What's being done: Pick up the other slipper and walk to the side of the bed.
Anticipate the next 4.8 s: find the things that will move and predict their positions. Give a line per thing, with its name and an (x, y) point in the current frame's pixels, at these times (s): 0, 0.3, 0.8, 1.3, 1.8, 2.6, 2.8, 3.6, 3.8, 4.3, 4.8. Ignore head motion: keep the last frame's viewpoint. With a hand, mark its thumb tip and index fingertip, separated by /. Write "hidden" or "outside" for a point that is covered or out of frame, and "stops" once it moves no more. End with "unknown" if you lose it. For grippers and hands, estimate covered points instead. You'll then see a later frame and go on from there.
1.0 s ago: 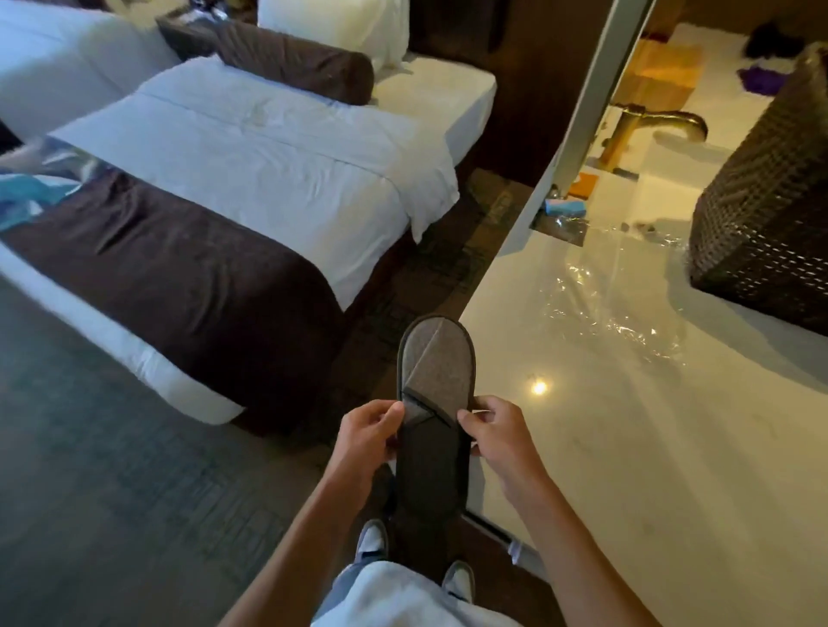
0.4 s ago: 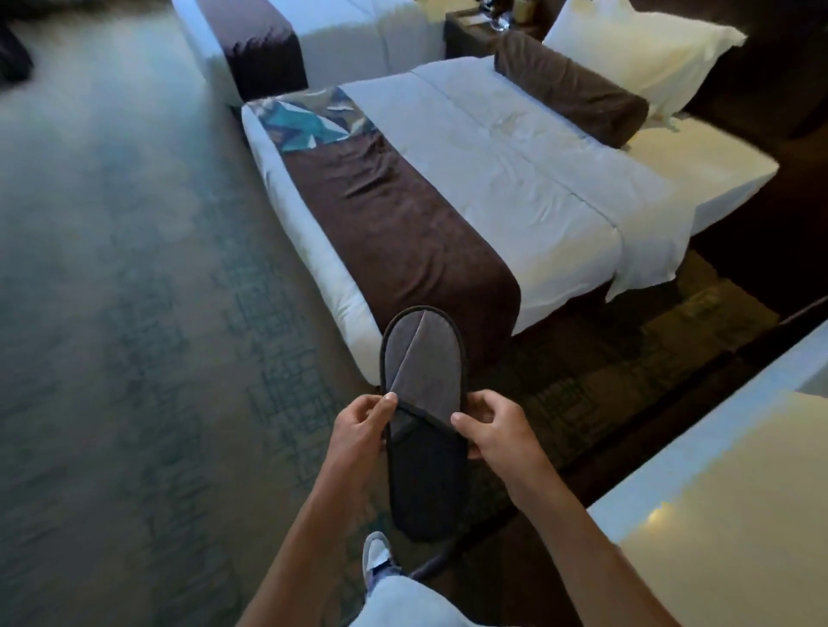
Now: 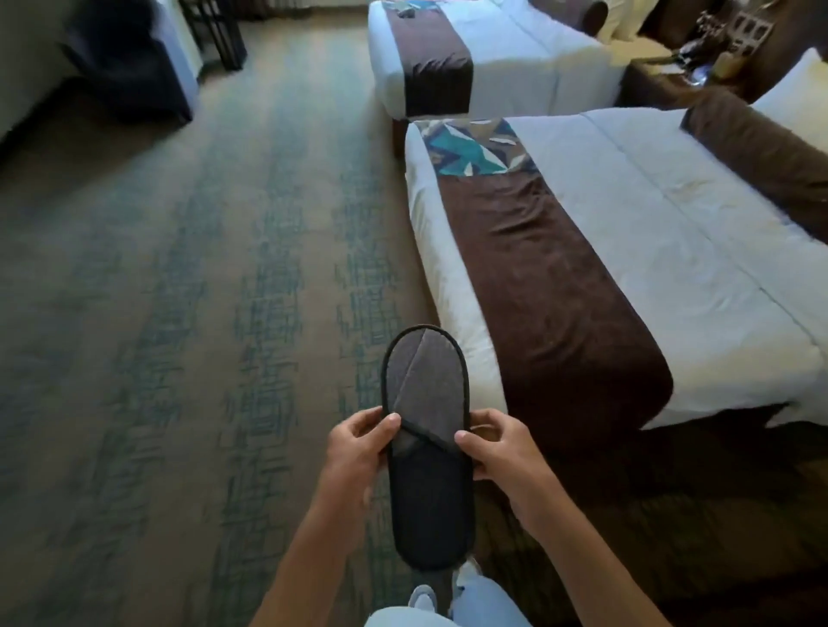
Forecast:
gray slipper: (428, 443) (379, 339) (381, 205) (472, 197) (603, 309) (794, 379) outside outside outside outside outside
left hand: (399, 418)/(400, 414) (355, 323)/(361, 322) (364, 193)/(367, 195) (467, 182)/(469, 186) (613, 288)/(612, 294) (805, 354)/(806, 361) outside outside outside outside outside
right hand: (451, 433)/(454, 419) (394, 313)/(395, 309) (395, 187)/(395, 188) (492, 190)/(492, 193) (636, 321)/(640, 317) outside outside outside outside outside outside

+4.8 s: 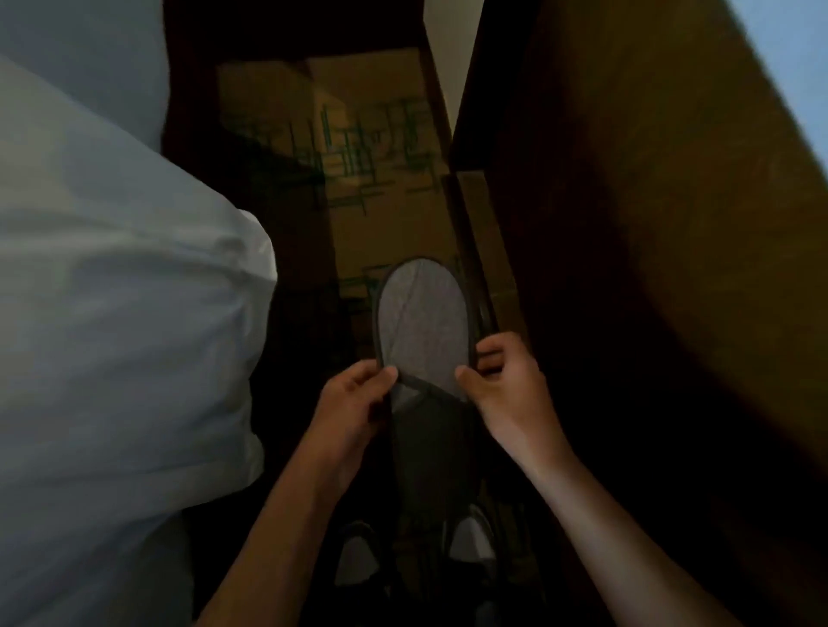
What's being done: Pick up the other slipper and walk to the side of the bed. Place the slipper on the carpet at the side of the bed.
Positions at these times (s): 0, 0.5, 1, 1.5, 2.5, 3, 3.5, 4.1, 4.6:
gray slipper: (428, 390) (416, 369) (407, 361) (424, 361) (430, 395) (413, 393) (405, 393) stops
gray slipper: hidden hidden hidden (408, 336) (425, 346) (403, 349) stops
left hand: (399, 370)/(409, 374) (400, 354)/(403, 356) (404, 351)/(415, 353) (411, 355)/(422, 353) (420, 332)/(425, 322) (389, 337)/(394, 324) stops
right hand: (458, 363)/(474, 345) (429, 356)/(446, 363) (422, 347)/(433, 354) (439, 361)/(442, 364) (436, 412)/(433, 415) (418, 410)/(415, 414) (413, 409)/(408, 420) stops

